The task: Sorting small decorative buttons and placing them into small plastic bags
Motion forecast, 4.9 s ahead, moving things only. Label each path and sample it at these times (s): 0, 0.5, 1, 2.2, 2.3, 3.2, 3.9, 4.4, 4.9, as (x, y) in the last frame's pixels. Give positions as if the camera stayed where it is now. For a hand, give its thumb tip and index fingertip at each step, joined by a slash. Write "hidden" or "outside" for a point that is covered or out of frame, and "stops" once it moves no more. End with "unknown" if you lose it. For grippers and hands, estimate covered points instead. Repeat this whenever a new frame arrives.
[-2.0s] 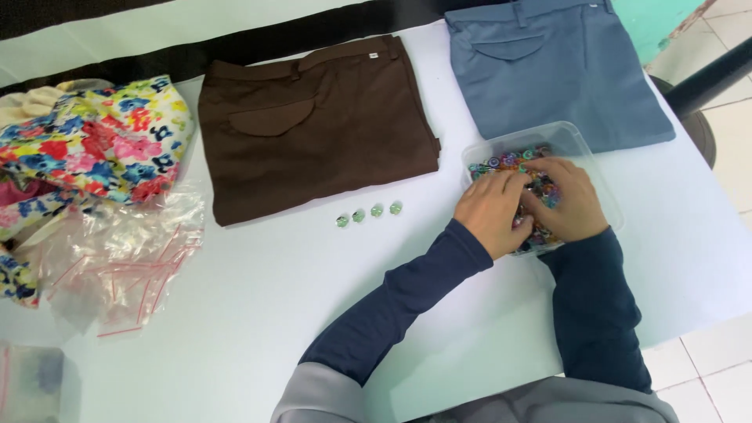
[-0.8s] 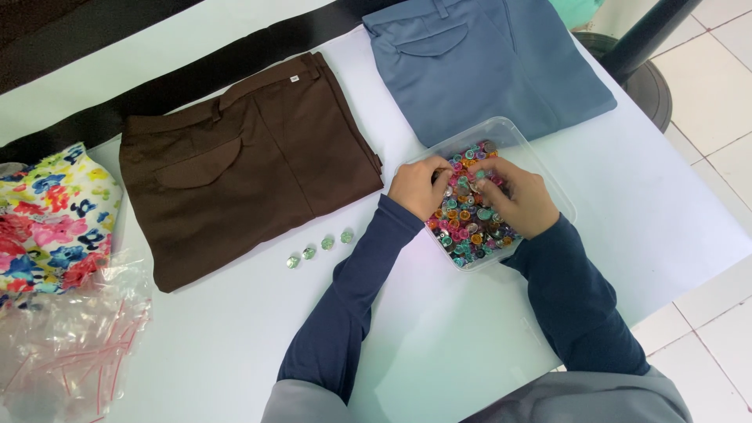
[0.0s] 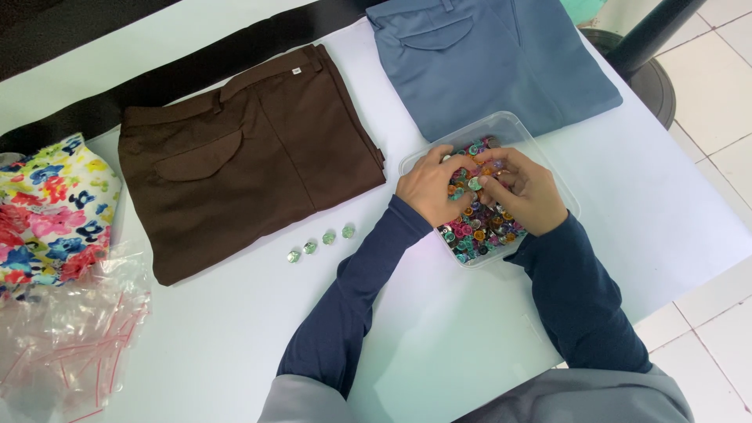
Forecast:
pale green shiny button: (475, 183) (467, 177) (465, 181) (269, 270) stops
left hand: (468, 195)/(473, 165) (468, 186)/(469, 174) (467, 187)/(471, 171) (272, 279)/(266, 267) (271, 275)/(263, 266) (272, 277)/(266, 265) (278, 281)/(256, 253) (288, 270)/(280, 259) (309, 260)/(300, 248)
right hand: (483, 178)/(479, 155) (483, 174)/(479, 157) (471, 178)/(470, 174) (336, 267)/(326, 243) (330, 263)/(319, 235) (330, 249)/(323, 238) (348, 245)/(334, 225) (347, 242)/(335, 229) (326, 254)/(322, 238)

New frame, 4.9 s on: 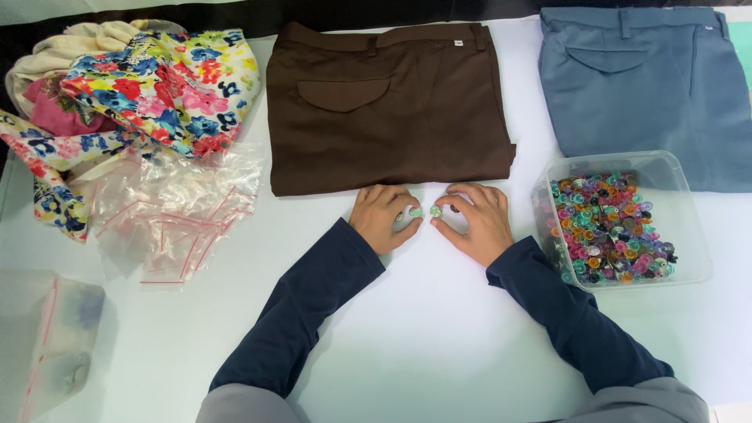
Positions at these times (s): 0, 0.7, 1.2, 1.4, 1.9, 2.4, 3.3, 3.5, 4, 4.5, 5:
left hand: (418, 221)/(415, 206) (402, 225)/(401, 205) (401, 221)/(398, 206) (406, 223)/(403, 201) (411, 219)/(410, 199) (365, 226)/(361, 209) (431, 265)/(438, 247) (534, 278)/(542, 255) (575, 245)/(579, 211) (563, 213)/(567, 212) (578, 198)/(597, 170)
right hand: (436, 221)/(439, 205) (454, 217)/(451, 200) (447, 218)/(448, 199) (433, 222)/(439, 200) (433, 217)/(437, 202) (411, 216)/(416, 199) (480, 262)/(485, 243) (573, 253)/(583, 238) (582, 254)/(595, 201) (585, 239)/(595, 201) (621, 211)/(627, 198)

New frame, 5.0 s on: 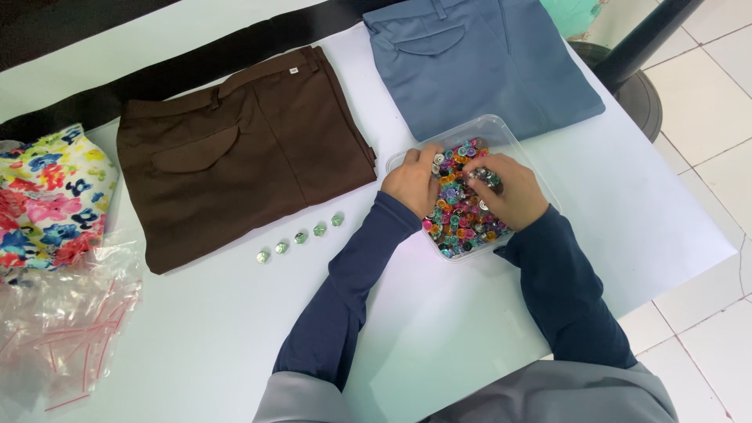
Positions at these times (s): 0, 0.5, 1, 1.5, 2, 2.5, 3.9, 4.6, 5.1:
pale green shiny button: hidden hidden (459, 192) (458, 186) (455, 192) (354, 271) (317, 250) stops
left hand: (433, 181)/(438, 151) (449, 212)/(443, 206) (454, 207)/(448, 194) (457, 196)/(456, 182) (450, 200)/(450, 191) (351, 274)/(347, 269) (310, 258)/(308, 255) (329, 261)/(320, 240) (438, 183)/(439, 166)
right hand: (468, 181)/(468, 168) (460, 215)/(461, 206) (463, 192)/(464, 189) (463, 193)/(462, 180) (456, 195)/(457, 187) (353, 280)/(345, 279) (318, 257)/(313, 255) (340, 267)/(334, 256) (441, 197)/(439, 163)

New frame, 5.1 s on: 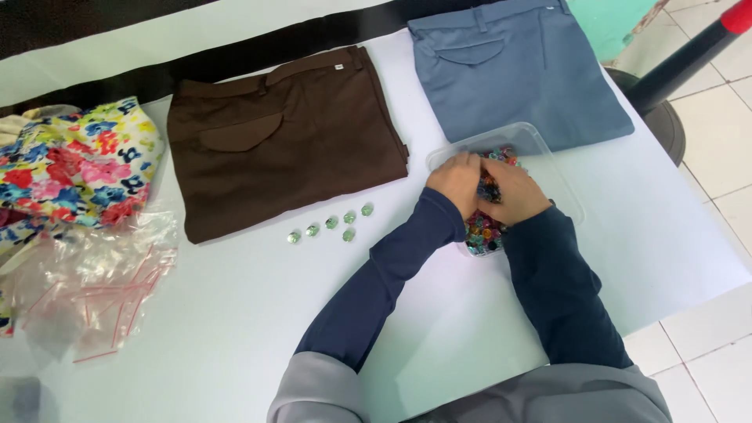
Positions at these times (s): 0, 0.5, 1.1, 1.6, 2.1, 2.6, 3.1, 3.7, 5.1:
pale green shiny button: hidden hidden (484, 177) (484, 183) (479, 172) (473, 179) (430, 205) (331, 252) (324, 245)
left hand: (469, 184)/(472, 169) (457, 188)/(458, 194) (476, 195)/(480, 168) (483, 192)/(487, 176) (484, 179)/(484, 169) (475, 188)/(481, 172) (421, 212)/(428, 199) (328, 259)/(329, 253) (326, 252)/(323, 241)
right hand: (471, 198)/(472, 165) (474, 196)/(475, 188) (486, 172)/(485, 198) (484, 182)/(487, 194) (498, 158)/(484, 167) (476, 180)/(477, 173) (430, 210)/(431, 203) (349, 258)/(346, 247) (343, 244)/(339, 238)

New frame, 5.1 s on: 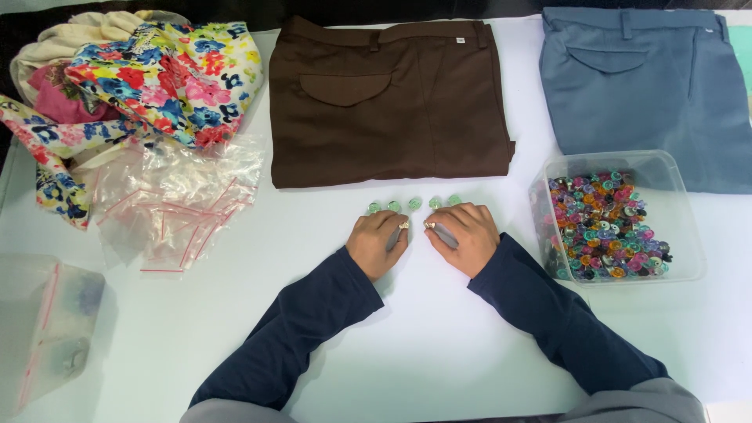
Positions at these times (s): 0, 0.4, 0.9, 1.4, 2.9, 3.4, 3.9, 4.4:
small clear zip bag with red seal: hidden hidden hidden hidden (211, 198) (299, 224) (358, 230) (358, 239)
left hand: (405, 232)/(406, 221) (401, 240)/(402, 226) (389, 281)/(387, 261) (288, 278)/(276, 262) (223, 225)/(172, 197) (312, 234)/(295, 203) (347, 223)/(348, 214) (358, 223)/(353, 221)
right hand: (428, 229)/(427, 222) (429, 230)/(430, 219) (400, 275)/(398, 266) (305, 272)/(300, 259) (214, 205)/(211, 206) (308, 217)/(296, 219) (363, 233)/(369, 220) (360, 226)/(369, 215)

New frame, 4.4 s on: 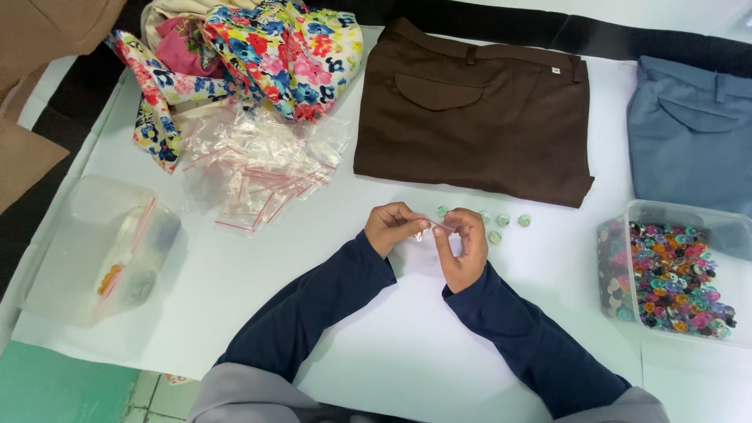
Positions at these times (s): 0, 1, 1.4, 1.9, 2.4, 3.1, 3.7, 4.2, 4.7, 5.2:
small clear zip bag with red seal: (428, 237) (422, 242) (419, 248) (414, 249) (413, 251) (413, 230) (412, 216) (422, 231) (384, 184) (391, 203)
left hand: (427, 223)/(422, 220) (414, 234)/(415, 236) (416, 240)/(421, 239) (420, 233)/(426, 233) (419, 232)/(443, 230) (426, 228)/(428, 195) (431, 227)/(411, 185) (442, 247)/(435, 203) (358, 175)/(384, 160) (370, 189)/(408, 172)
right hand: (437, 226)/(449, 216) (442, 229)/(435, 230) (444, 234)/(433, 235) (432, 244)/(429, 244) (439, 239)/(432, 238) (458, 233)/(455, 222) (439, 221)/(438, 224) (452, 237)/(450, 233) (457, 216)/(462, 193) (459, 222)/(450, 204)

